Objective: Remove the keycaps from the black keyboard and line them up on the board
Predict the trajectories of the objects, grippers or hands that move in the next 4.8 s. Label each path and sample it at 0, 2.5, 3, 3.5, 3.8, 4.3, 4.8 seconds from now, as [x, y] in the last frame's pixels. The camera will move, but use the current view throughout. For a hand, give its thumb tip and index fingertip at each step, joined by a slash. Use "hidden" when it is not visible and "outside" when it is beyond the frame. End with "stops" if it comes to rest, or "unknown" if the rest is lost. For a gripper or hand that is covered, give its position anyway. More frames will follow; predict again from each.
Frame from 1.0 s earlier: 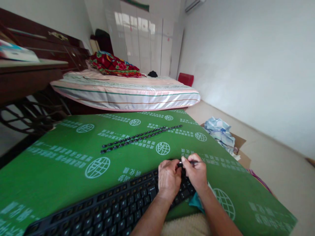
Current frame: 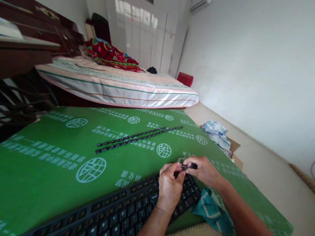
wire keycap puller with black handle: [192, 166] [187, 125] [187, 125] [194, 119] [200, 135] [199, 161] [194, 163]
black keycap: [184, 167] [184, 127] stops
right hand: [187, 170]/[185, 170] [184, 130]/[183, 127] [184, 130]/[183, 127] [188, 118]/[190, 123] [194, 131]/[197, 139] [190, 158]/[193, 168] [185, 158]/[192, 172]

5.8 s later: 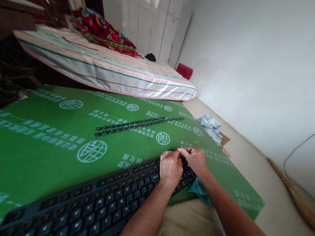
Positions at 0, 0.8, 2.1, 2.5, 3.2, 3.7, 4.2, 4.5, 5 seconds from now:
wire keycap puller with black handle: [188, 151] [191, 151] [196, 151] [196, 153] [191, 153] [185, 151] [191, 119] [188, 117] [188, 117]
black keycap: hidden hidden [184, 157] [182, 156] [181, 155] [180, 152] [187, 122] [184, 119] [183, 119]
left hand: [177, 158]/[181, 158] [178, 159]/[181, 158] [183, 160]/[184, 157] [181, 159]/[183, 156] [179, 158]/[181, 154] [177, 158]/[179, 153] [175, 161]/[178, 155] stops
right hand: [180, 148]/[187, 160] [185, 147]/[190, 158] [190, 144]/[190, 157] [191, 147]/[188, 156] [187, 150]/[183, 154] [181, 152]/[182, 158] [186, 122]/[188, 124] [184, 120]/[186, 121] [183, 118]/[185, 121]

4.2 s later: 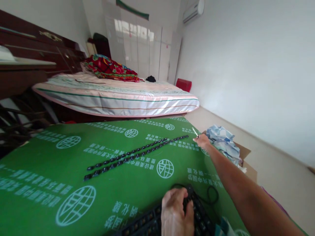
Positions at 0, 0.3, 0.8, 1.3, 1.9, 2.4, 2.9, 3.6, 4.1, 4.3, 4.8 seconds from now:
wire keycap puller with black handle: [198, 136] [195, 133] [194, 133] [195, 133] [199, 131] [235, 167] outside hidden outside outside outside
left hand: [185, 204]/[188, 193] [185, 207]/[189, 196] [186, 206]/[189, 196] [186, 208]/[190, 199] [186, 206]/[191, 199] [191, 200]/[196, 196] unknown
right hand: [194, 140]/[196, 142] [190, 136]/[193, 138] [189, 135]/[192, 138] [191, 135]/[192, 137] [194, 130]/[194, 136] [226, 162]/[220, 170] outside outside outside outside outside

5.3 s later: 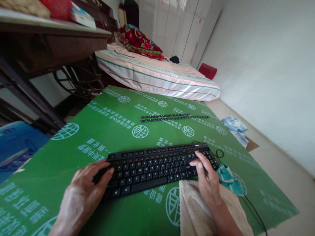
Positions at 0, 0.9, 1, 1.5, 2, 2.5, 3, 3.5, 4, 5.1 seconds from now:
wire keycap puller with black handle: [205, 168] [163, 169] [147, 165] [118, 163] [120, 160] [114, 165] [109, 171] [113, 168] [116, 167] [124, 158]
black keycap: hidden hidden hidden hidden hidden hidden hidden hidden [107, 179] [98, 175]
left hand: [110, 171]/[110, 167] [92, 178]/[100, 173] [91, 178]/[98, 174] [87, 183]/[95, 180] [89, 185]/[96, 183] [92, 186]/[99, 183] [102, 188]/[111, 178] [107, 185]/[113, 180] [109, 183]/[115, 177] [98, 176]/[102, 176]
right hand: [199, 165]/[196, 154] [146, 174]/[152, 173] [131, 172]/[138, 172] [100, 170]/[110, 174] [104, 164]/[113, 167] [96, 173]/[110, 175] [90, 182]/[106, 182] [94, 173]/[108, 178] [98, 170]/[109, 177] [109, 156]/[114, 163]

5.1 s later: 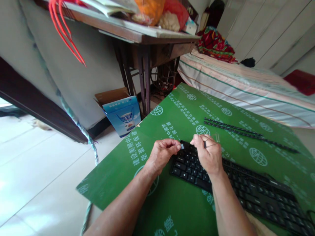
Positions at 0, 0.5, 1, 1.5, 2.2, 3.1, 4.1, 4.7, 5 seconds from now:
wire keycap puller with black handle: [204, 144] [188, 149] [210, 125] [209, 124] [207, 124] [207, 123] [207, 123] [235, 144] [219, 152]
black keycap: [182, 147] [181, 146] [204, 126] [204, 124] [203, 124] [203, 123] [203, 122] [205, 125] [205, 125]
left hand: [182, 147]/[183, 149] [182, 146]/[180, 143] [182, 143]/[179, 142] [182, 142]/[179, 142] [182, 143]/[179, 142] [181, 143]/[177, 141] [183, 142]/[178, 141] [182, 144]/[179, 142] [179, 145]/[176, 142]
right hand: [195, 137]/[192, 144] [181, 151]/[177, 147] [203, 129]/[203, 127] [204, 127]/[203, 125] [202, 127]/[203, 124] [201, 126]/[202, 124] [203, 124]/[203, 122] [238, 133]/[226, 140] [208, 150]/[206, 151]

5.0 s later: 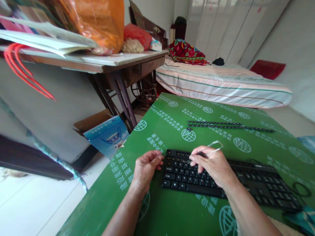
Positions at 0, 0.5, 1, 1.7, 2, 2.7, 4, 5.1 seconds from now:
wire keycap puller with black handle: [201, 155] [184, 155] [178, 157] [181, 158] [182, 157] [186, 160] [195, 155] [202, 146]
black keycap: hidden hidden hidden hidden hidden [177, 164] [174, 162] [190, 147]
left hand: [164, 157]/[162, 155] [164, 159]/[163, 157] [164, 159]/[163, 157] [164, 159]/[164, 157] [172, 167]/[175, 159] [176, 170]/[180, 166] [176, 166]/[174, 160] [188, 155]/[183, 150]
right hand: [190, 155]/[191, 156] [177, 159]/[176, 160] [172, 160]/[172, 164] [172, 160]/[176, 163] [176, 159]/[179, 160] [179, 160]/[183, 162] [185, 151]/[187, 158] [194, 150]/[190, 149]

